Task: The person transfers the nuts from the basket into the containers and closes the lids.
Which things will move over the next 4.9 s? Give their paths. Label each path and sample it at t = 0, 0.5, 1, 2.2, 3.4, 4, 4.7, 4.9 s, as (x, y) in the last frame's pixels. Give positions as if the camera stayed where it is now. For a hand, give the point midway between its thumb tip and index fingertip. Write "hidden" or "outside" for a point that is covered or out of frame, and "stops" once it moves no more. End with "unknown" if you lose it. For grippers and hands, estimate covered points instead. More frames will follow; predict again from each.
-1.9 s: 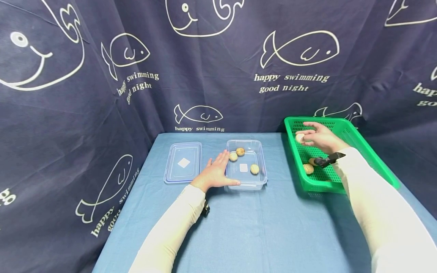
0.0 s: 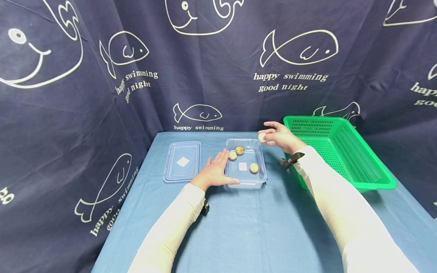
pale round walnut: (262, 137) (256, 139) (255, 140) (242, 169) stops
right hand: (268, 130) (261, 132) (260, 130) (308, 131) (312, 148) (311, 152) (310, 163) (310, 163)

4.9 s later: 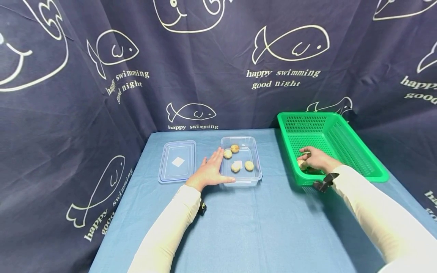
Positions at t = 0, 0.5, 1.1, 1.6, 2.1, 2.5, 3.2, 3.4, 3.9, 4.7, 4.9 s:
tan round walnut: (302, 164) (301, 159) (300, 151) (299, 147) (293, 142) (283, 140) (262, 139) (257, 139) (244, 156) stops
right hand: (305, 159) (306, 154) (307, 144) (306, 140) (299, 134) (289, 132) (268, 131) (264, 132) (258, 133) (295, 124) (305, 126)

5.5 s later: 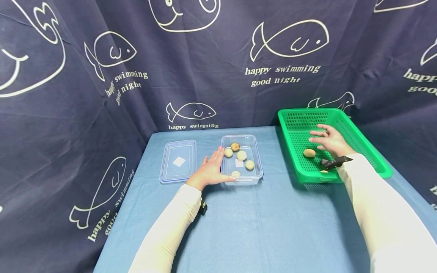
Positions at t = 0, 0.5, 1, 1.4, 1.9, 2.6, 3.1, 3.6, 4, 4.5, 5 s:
tan oval walnut: (309, 153) (309, 153) (309, 153) (309, 154) (308, 154) (305, 145) (300, 141) (295, 136) (289, 131) (277, 130) (266, 131)
right hand: (317, 131) (316, 137) (315, 139) (313, 143) (313, 145) (311, 136) (306, 131) (302, 125) (297, 120) (285, 118) (273, 120)

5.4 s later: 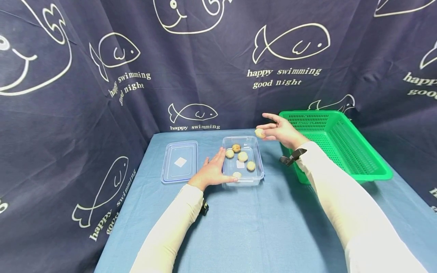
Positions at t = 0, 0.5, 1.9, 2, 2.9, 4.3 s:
tan oval walnut: (260, 133) (248, 149) stops
pale ridged walnut: (324, 173) (324, 173) (324, 173) (324, 173) hidden (307, 167)
right hand: (267, 122) (272, 122) (331, 141) (328, 145) (321, 170) (308, 170)

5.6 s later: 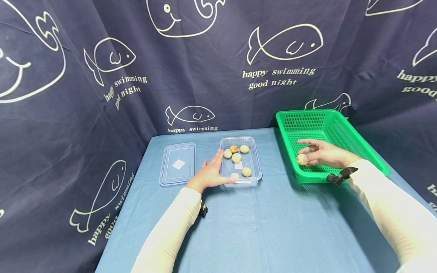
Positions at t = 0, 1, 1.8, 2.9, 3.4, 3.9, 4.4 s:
pale ridged walnut: (302, 159) (282, 142) (256, 143) (243, 155) stops
right hand: (305, 150) (287, 133) (261, 134) (254, 135) (233, 129) (209, 130) (202, 141)

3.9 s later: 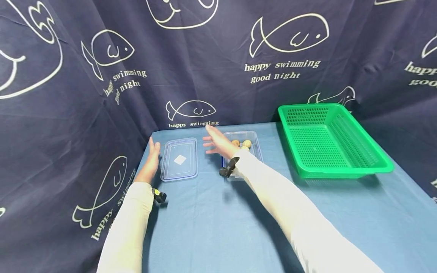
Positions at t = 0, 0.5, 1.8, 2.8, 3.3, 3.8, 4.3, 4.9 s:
clear plastic lid with blue rim: (180, 159) (180, 159) (185, 141) (201, 123) (206, 121) (216, 122) (230, 126) (242, 139)
left hand: (157, 140) (157, 141) (162, 125) (175, 112) (184, 114) (194, 120) (211, 129) (224, 144)
right hand: (210, 126) (203, 137) (209, 116) (228, 100) (231, 101) (238, 110) (251, 122) (263, 141)

